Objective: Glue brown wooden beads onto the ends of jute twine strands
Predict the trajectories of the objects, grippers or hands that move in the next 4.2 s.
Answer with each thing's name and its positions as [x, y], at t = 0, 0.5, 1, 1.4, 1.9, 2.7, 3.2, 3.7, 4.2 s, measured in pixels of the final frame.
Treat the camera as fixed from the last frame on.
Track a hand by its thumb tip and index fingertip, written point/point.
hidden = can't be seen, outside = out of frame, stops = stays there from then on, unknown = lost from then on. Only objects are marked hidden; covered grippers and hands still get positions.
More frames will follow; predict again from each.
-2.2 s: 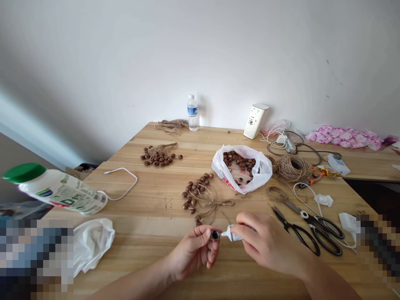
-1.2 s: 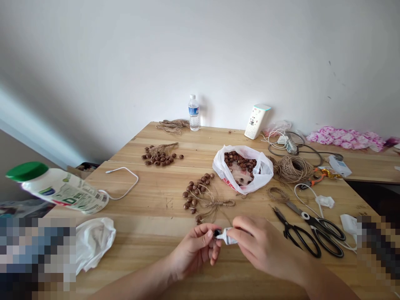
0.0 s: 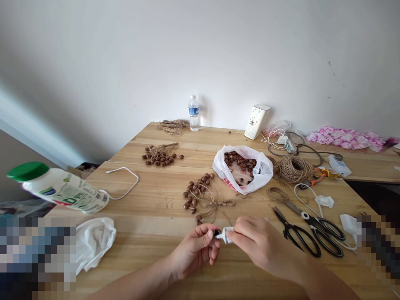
white glue tube: [229, 234] [231, 236] [234, 237] [236, 233] [261, 210] [280, 224] stops
jute twine strand: [226, 217] [226, 217] [226, 217] [226, 217] [226, 217] [226, 217] [227, 217] [226, 223] [222, 228]
left hand: [213, 231]/[218, 230] [212, 230]/[218, 230] [212, 230]/[217, 229] [213, 231]/[218, 230] [209, 224]/[215, 225] [214, 231]/[221, 229] [214, 235]/[222, 236] [219, 233]/[223, 238] [218, 231]/[221, 238]
right hand: [236, 238]/[229, 237] [238, 238]/[232, 240] [241, 236]/[232, 237] [242, 234]/[233, 233] [264, 209]/[258, 208] [242, 227]/[241, 227] [244, 229]/[240, 232] [226, 221]/[222, 220] [222, 225]/[217, 225]

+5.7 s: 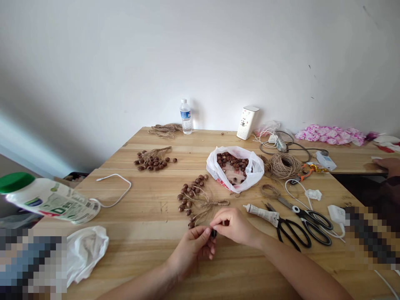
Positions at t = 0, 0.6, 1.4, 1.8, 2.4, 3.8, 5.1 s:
right hand: [214, 225]/[209, 227] [216, 224]/[211, 227] [217, 222]/[211, 221] [214, 223]/[209, 223] [215, 220]/[209, 217] [216, 225]/[210, 218] [217, 232]/[209, 223]

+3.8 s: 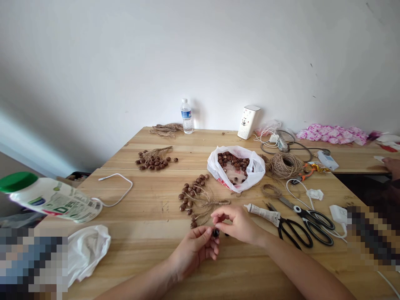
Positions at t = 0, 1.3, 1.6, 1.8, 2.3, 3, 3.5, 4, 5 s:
brown bead shell half: [227, 234] [227, 234] [227, 234] [227, 234] [227, 234] [228, 231] [228, 220] [225, 225] [224, 232]
right hand: [217, 225]/[211, 218] [218, 231]/[210, 222] [218, 231]/[210, 223] [218, 230]/[210, 223] [221, 220]/[214, 218] [231, 230]/[226, 232] [230, 223]/[221, 217] [229, 228]/[221, 222] [224, 238]/[220, 229]

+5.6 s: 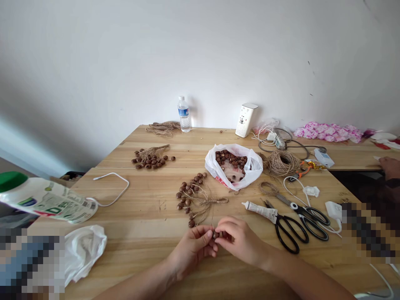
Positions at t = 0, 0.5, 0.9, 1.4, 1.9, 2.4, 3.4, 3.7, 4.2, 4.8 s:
left hand: [214, 232]/[218, 233] [214, 233]/[219, 234] [216, 236]/[223, 232] [217, 239]/[224, 228] [217, 238]/[224, 233] [219, 239]/[223, 245] [220, 239]/[217, 249] [219, 238]/[217, 249] [220, 239]/[217, 250] [220, 236]/[225, 245]
right hand: [219, 238]/[215, 237] [215, 241]/[215, 240] [215, 241]/[220, 241] [215, 237]/[217, 235] [212, 239]/[217, 242] [215, 241]/[223, 239] [218, 224]/[223, 237] [218, 225]/[223, 238] stops

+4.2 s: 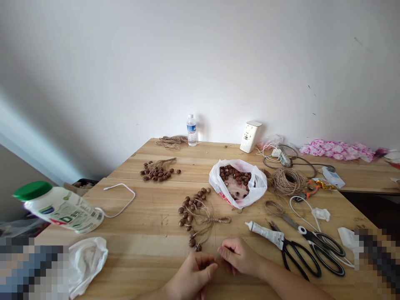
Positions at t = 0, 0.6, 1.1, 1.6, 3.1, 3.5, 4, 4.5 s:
left hand: [220, 264]/[218, 277] [221, 261]/[226, 271] [221, 261]/[225, 273] [221, 261]/[225, 272] [221, 260]/[221, 276] [217, 257]/[218, 275] [215, 253]/[210, 269] [214, 251]/[214, 265]

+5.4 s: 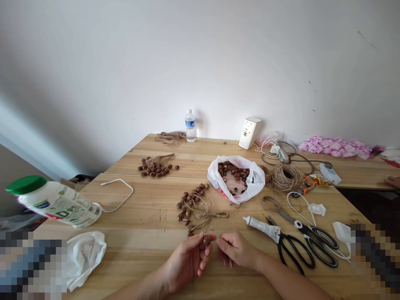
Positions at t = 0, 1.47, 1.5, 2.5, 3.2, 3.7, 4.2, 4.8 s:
left hand: [204, 232]/[215, 238] [211, 241]/[208, 252] [211, 241]/[209, 252] [213, 246]/[213, 236] [213, 249]/[214, 236] [211, 244]/[212, 239] stops

